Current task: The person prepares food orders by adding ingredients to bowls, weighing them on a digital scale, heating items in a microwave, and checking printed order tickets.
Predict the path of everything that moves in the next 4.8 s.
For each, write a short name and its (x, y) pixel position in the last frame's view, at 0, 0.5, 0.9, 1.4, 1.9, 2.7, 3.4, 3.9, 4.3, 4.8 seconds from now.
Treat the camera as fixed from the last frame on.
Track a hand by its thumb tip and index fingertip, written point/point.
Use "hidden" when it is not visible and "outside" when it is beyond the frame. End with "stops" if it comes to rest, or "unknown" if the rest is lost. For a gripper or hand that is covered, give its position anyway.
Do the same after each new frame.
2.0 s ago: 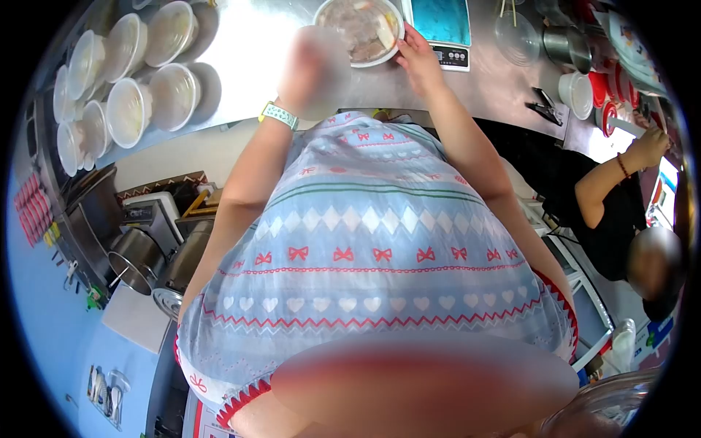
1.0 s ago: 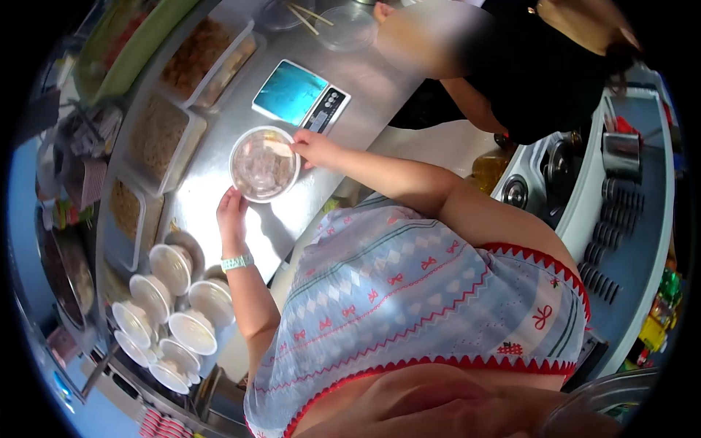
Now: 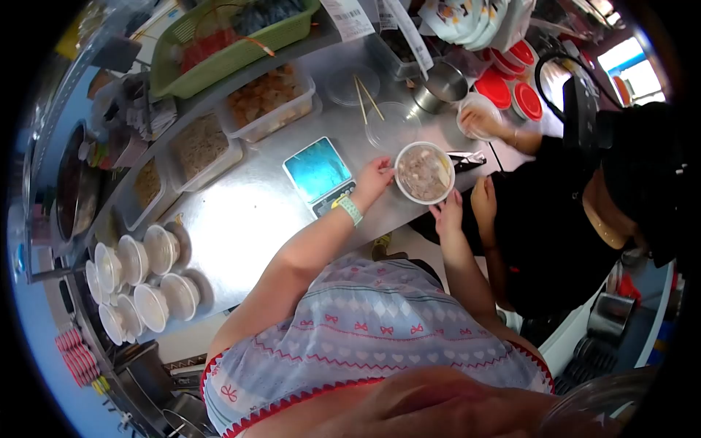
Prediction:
white bowl of meat soup with pale slices: (424, 173) (553, 123) stops
long printed order ticket: (412, 39) (400, 6) (392, 9) (396, 1) (527, 66) (556, 34) hidden hidden hidden hidden
white bowl of cabbage and vegetables: (152, 306) (152, 306) (152, 306) (152, 306) (152, 306) (152, 306) (152, 306) (152, 306) (139, 291) (218, 241)
clear plastic bowl lid: (149, 308) (149, 308) (149, 308) (149, 308) (149, 308) (149, 308) (149, 308) (149, 308) (135, 292) (218, 239)
left hand: (392, 167)/(392, 165) (125, 365)/(114, 404) (344, 137)/(352, 102) (352, 68)/(357, 58) (333, 187)/(341, 183) (382, 172)/(384, 173) (353, 122)/(347, 113) (189, 284)/(190, 282) (145, 304)/(151, 300) (211, 275)/(214, 270)
right hand: (450, 189)/(447, 188) (438, 39)/(435, 29) outside outside (537, 47)/(523, 51) (561, 17)/(556, 19) (522, 18)/(521, 13) (341, 25)/(337, 5) (360, 68)/(392, 27) (339, 182)/(328, 170)

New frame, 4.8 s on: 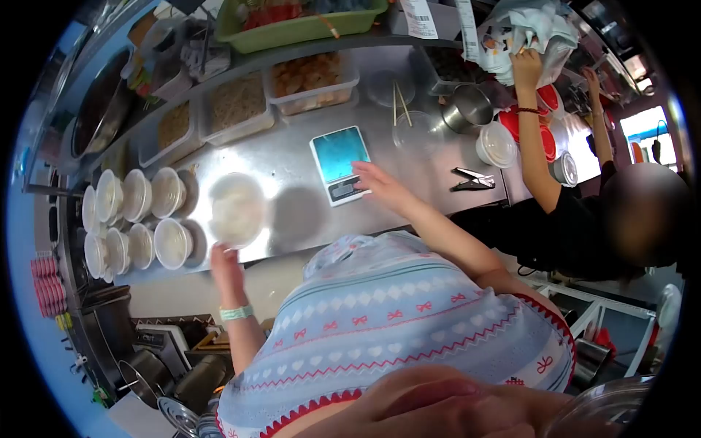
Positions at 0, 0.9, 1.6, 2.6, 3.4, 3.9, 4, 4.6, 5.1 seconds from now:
white bowl of cabbage and vegetables: (237, 211) (416, 181) (382, 165) (343, 141) stops
clear plastic bowl lid: (237, 209) (413, 180) (420, 120) stops
fried tofu pieces: hidden hidden hidden hidden hidden hidden (321, 93) (326, 93) (354, 156)
left hand: (221, 242)/(225, 238) (392, 157)/(396, 156) (352, 181)/(356, 180) (314, 210)/(321, 212) (324, 219)/(331, 217) (327, 216)/(334, 215) (327, 217)/(334, 216) (328, 209)/(336, 208) (326, 205)/(334, 202)
right hand: (363, 180)/(354, 168) (420, 160)/(423, 158) (428, 141)/(427, 137) (318, 99)/(322, 98) (315, 100)/(321, 102) (321, 96)/(323, 99) (318, 102)/(320, 103) (328, 90)/(326, 92) (368, 149)/(360, 149)

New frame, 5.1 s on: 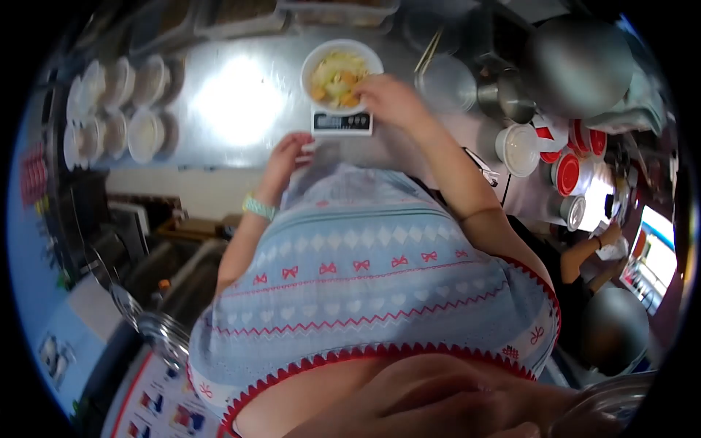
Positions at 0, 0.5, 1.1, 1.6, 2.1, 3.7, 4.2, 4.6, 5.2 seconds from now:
handful of sliced meat: hidden hidden hidden hidden hidden hidden (292, 50) (272, 56) (272, 56)
left hand: (299, 140)/(309, 138) (299, 143)/(305, 137) (180, 145)/(189, 141) (136, 149)/(142, 145) (133, 144)/(137, 139) unknown
right hand: (367, 96)/(358, 92) (370, 139)/(361, 128) (319, 173)/(321, 169) unknown

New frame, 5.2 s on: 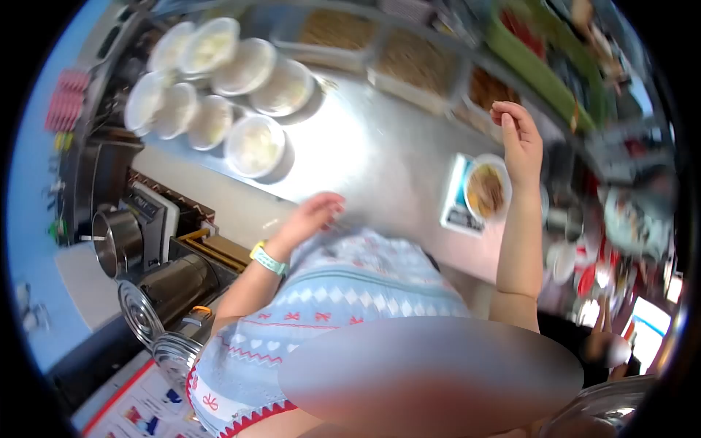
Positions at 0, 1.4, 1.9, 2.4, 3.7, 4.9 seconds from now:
left hand: (333, 208)/(341, 202) (216, 142)/(227, 136) unknown
right hand: (501, 115)/(494, 106) outside unknown

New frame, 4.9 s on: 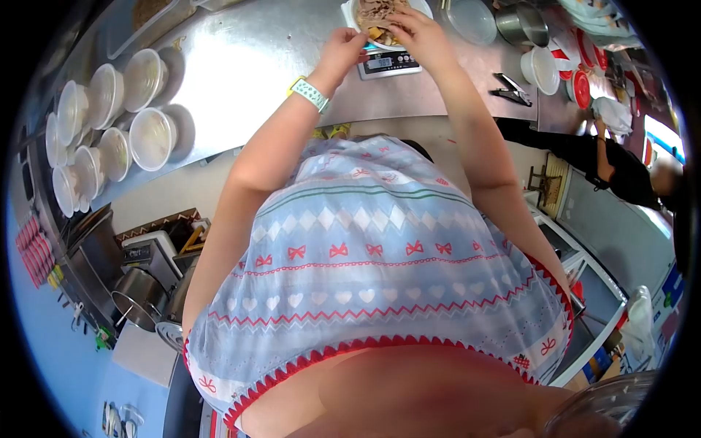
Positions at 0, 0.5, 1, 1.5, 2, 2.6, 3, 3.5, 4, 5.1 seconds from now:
white bowl of cabbage and vegetables: (389, 20) (385, 16) (328, 170) (333, 236) (315, 244) (314, 243) (313, 243) (312, 243) (313, 244) (314, 250)
fried tofu pieces: (377, 34) (375, 33) (342, 206) (346, 245) (326, 248) (325, 247) (319, 245) (310, 243) hidden hidden
handful of sliced meat: (378, 12) (383, 10) (326, 173) (332, 240) (314, 246) (316, 246) (315, 246) (316, 247) (315, 245) hidden
left hand: (366, 33)/(363, 36) (364, 31)/(366, 33) (342, 212)/(340, 209) (348, 247)/(348, 248) (331, 251)/(330, 250) (329, 254)/(329, 253) (330, 255)/(330, 253) (327, 253)/(327, 250) (327, 255)/(326, 253) (327, 260)/(325, 262)
right hand: (390, 28)/(389, 19) (407, 35)/(400, 26) (390, 78)/(381, 76) (305, 265)/(318, 261) (304, 270)/(307, 270) (309, 247)/(309, 243) (316, 241)/(318, 239) (319, 242)/(321, 239) (311, 241)/(314, 237) (313, 243)/(315, 239)

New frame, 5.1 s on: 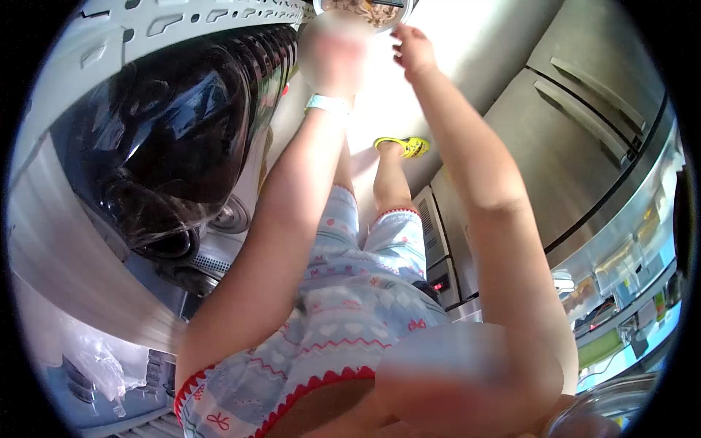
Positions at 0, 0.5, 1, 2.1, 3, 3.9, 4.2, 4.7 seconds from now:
white bowl of cabbage and vegetables: (365, 9) (362, 13) (362, 17) (355, 10) (359, 12) (365, 10) (412, 59) (568, 277)
fried tofu pieces: hidden hidden hidden hidden hidden (398, 9) (439, 77) (558, 286)
handful of sliced meat: hidden hidden hidden hidden hidden (361, 13) (410, 61) (568, 276)
left hand: (362, 36)/(355, 30) (367, 38)/(361, 33) (354, 31)/(342, 25) (340, 32)/(336, 30) (330, 22)/(326, 18) (319, 12)/(320, 8) (363, 49)/(365, 40) (579, 270)/(580, 260)
right hand: (397, 24)/(394, 29) (399, 18)/(399, 24) (410, 11)/(406, 17) (406, 85)/(399, 81) outside/(384, 5) (408, 11)/(409, 12) (449, 87)/(451, 84) (556, 290)/(555, 283)

